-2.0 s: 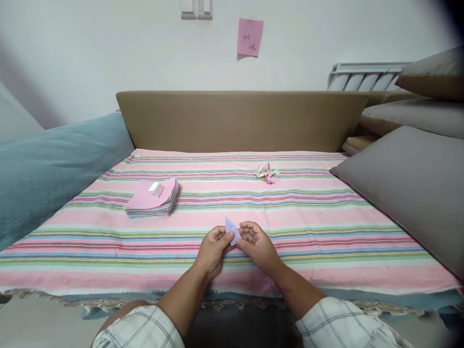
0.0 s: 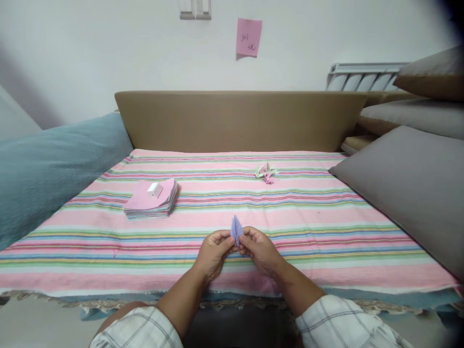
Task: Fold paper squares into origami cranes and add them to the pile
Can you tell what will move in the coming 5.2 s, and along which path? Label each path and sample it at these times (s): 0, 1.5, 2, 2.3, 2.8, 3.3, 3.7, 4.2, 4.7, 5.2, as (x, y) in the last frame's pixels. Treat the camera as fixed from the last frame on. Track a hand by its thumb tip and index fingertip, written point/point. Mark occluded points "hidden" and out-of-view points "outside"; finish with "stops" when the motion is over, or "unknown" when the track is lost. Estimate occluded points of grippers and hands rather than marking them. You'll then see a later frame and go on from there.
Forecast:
purple origami crane: (236, 231) (236, 230) (231, 234) (232, 235) (234, 237) (232, 242) (230, 247) (234, 235) (238, 231) (233, 236)
left hand: (236, 239)/(235, 235) (236, 239)/(229, 229) (235, 236)/(232, 238) (236, 238)/(233, 239) (236, 239)/(233, 241) (235, 240)/(232, 245) (230, 233)/(227, 238) (235, 236)/(230, 248) (238, 241)/(235, 240) (234, 236)/(236, 240)
right hand: (239, 236)/(239, 238) (238, 237)/(239, 239) (235, 242)/(235, 237) (233, 245)/(241, 252) (231, 249)/(238, 254) (229, 253)/(238, 259) (230, 251)/(242, 261) (236, 241)/(233, 250) (238, 237)/(238, 246) (241, 239)/(240, 236)

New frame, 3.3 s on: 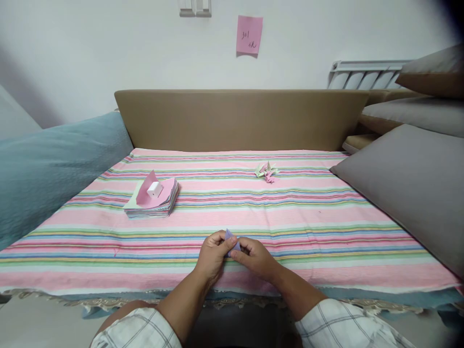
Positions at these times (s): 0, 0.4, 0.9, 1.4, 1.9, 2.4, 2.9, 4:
purple origami crane: (233, 242) (231, 247) (235, 234) (239, 230) (233, 236) (238, 242) (240, 247) (239, 242)
left hand: (236, 239)/(233, 244) (231, 232)/(228, 237) (236, 236)/(231, 248) (239, 241)/(236, 240) (235, 236)/(237, 239) (238, 242)/(243, 245) (241, 247)/(241, 253) (242, 245)/(244, 246)
right hand: (230, 252)/(238, 258) (231, 250)/(243, 261) (237, 241)/(234, 250) (239, 237)/(239, 245) (242, 238)/(241, 236) (242, 241)/(241, 234) (246, 245)/(239, 230) (244, 242)/(243, 240)

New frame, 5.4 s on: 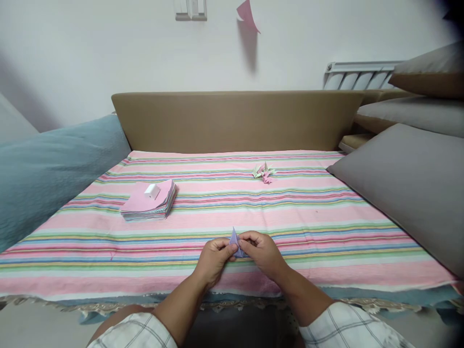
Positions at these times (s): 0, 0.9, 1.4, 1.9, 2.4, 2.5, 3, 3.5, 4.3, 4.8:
left hand: (238, 246)/(239, 248) (242, 251)/(236, 251) (244, 253)/(236, 254) (244, 255)/(238, 256) (240, 251)/(237, 251) (240, 251)/(238, 251) (236, 254)/(238, 254) (240, 258)/(238, 258) (240, 250)/(237, 250) (236, 245)/(234, 244)
right hand: (238, 242)/(234, 241) (238, 241)/(237, 243) (238, 240)/(239, 243) (241, 236)/(243, 243) (239, 244)/(235, 243) (240, 242)/(235, 243) (238, 242)/(234, 246) (241, 252)/(241, 245) (242, 247)/(238, 248) (241, 246)/(237, 246)

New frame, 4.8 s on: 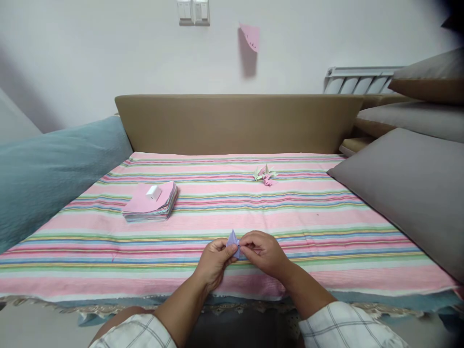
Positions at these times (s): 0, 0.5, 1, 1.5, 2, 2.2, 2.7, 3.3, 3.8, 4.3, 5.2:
purple origami crane: (235, 245) (234, 244) (233, 243) (233, 243) (230, 243) (228, 242) (233, 249) (237, 235) (238, 234) (239, 234) (235, 237)
right hand: (243, 249)/(239, 248) (241, 246)/(240, 245) (240, 244)/(238, 246) (240, 245)/(240, 246) (238, 248)/(239, 244) (235, 252)/(236, 247) (236, 249)/(241, 255) (239, 241)/(240, 243) (238, 244)/(242, 245) (241, 239)/(241, 236) (239, 245)/(238, 242)

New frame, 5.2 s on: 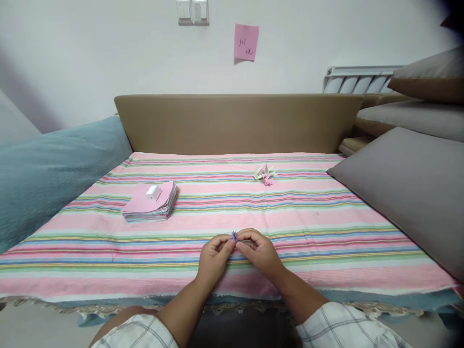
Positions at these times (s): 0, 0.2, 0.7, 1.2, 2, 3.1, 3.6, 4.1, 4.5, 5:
purple origami crane: (235, 237) (236, 237) (239, 237) (238, 238) (236, 243) (234, 249) (235, 246) (234, 244) (234, 237) (233, 236)
left hand: (236, 242)/(235, 241) (237, 242)/(236, 244) (237, 243)/(237, 242) (231, 238)/(229, 242) (233, 238)/(236, 251) (230, 238)/(235, 249) (231, 234)/(237, 245) (232, 232)/(235, 245) (227, 226)/(235, 240) (224, 223)/(234, 234)
right hand: (238, 244)/(238, 241) (240, 239)/(240, 239) (243, 233)/(244, 237) (244, 233)/(239, 238) (239, 236)/(239, 249) (237, 239)/(235, 251) (237, 236)/(235, 248) (237, 233)/(236, 247) (240, 229)/(236, 242) (244, 226)/(238, 243)

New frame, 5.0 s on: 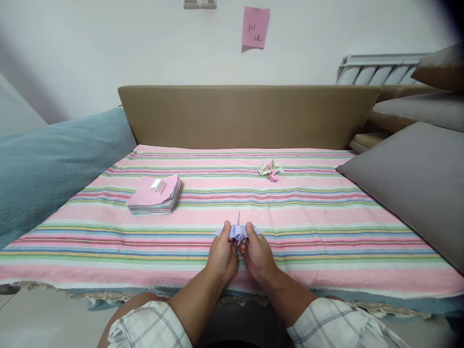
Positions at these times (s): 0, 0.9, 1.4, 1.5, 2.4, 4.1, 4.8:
purple origami crane: (239, 232) (240, 230) (239, 228) (239, 228) (243, 225) hidden (278, 174)
left hand: (230, 218)/(240, 230) (232, 221)/(237, 228) (227, 220)/(228, 226) (226, 220)/(227, 226) (227, 221)/(227, 234) (236, 236)/(234, 244) (236, 237)/(234, 244)
right hand: (250, 222)/(244, 239) (250, 220)/(248, 234) (257, 217)/(252, 229) (258, 216)/(253, 228) (261, 211)/(259, 220) unknown

